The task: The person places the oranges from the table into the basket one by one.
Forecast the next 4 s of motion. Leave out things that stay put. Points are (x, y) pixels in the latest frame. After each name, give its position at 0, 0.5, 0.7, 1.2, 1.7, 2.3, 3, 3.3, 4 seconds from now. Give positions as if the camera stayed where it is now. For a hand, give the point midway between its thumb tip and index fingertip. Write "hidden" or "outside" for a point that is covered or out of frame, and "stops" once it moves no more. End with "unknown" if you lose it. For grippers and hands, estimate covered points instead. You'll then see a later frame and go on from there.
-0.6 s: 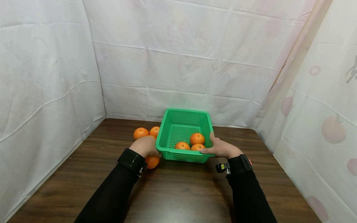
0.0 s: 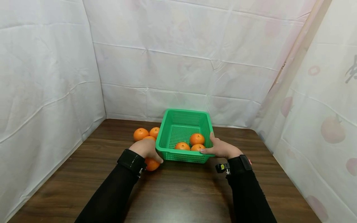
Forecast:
orange: (152, 163) (150, 162) (150, 162) (150, 162) (150, 162) (149, 162) (146, 152) (151, 144) (163, 125)
left hand: (158, 160) (154, 162) (153, 162) (152, 161) (151, 162) (151, 162) (151, 146) (152, 133) (166, 125)

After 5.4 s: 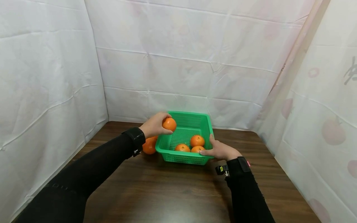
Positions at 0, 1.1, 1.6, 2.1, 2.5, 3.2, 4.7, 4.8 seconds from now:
orange: (170, 125) (177, 130) (179, 133) (180, 135) (181, 133) (183, 130) (186, 139) (186, 139)
left hand: (171, 127) (179, 133) (181, 136) (181, 138) (183, 136) (187, 131) (188, 140) (188, 141)

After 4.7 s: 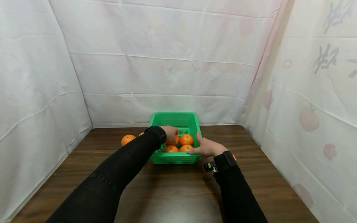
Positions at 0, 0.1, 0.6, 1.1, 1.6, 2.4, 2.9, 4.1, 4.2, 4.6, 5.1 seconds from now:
left hand: (175, 141) (176, 142) (176, 143) (178, 141) (178, 140) (175, 133) (167, 131) (155, 128) (154, 127) (146, 120) (135, 123)

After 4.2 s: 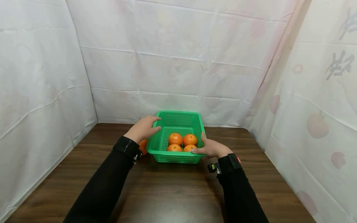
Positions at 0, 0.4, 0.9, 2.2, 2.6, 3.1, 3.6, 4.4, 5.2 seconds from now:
left hand: (160, 124) (153, 117) (142, 120) (133, 137) (131, 139) (130, 138) (128, 138) (127, 136) (125, 137)

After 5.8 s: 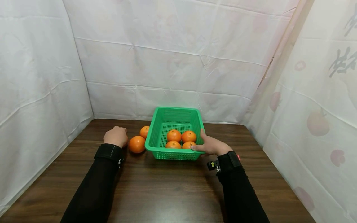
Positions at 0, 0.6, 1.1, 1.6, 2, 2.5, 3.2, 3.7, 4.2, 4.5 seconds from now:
orange: hidden hidden hidden (124, 142) (124, 143) (123, 146) (123, 151) (123, 153) stops
left hand: (123, 135) (124, 144) (123, 144) (123, 148) (124, 148) (124, 149) (123, 157) (124, 161) stops

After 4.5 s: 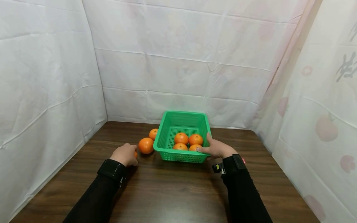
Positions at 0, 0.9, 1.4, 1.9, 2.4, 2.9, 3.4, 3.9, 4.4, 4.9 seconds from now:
orange: (134, 155) (134, 155) (133, 152) (133, 146) (139, 141) (146, 137) hidden hidden hidden hidden
left hand: (133, 160) (134, 160) (133, 158) (133, 151) (139, 144) (147, 139) (153, 134) (156, 131) (159, 126) (160, 125)

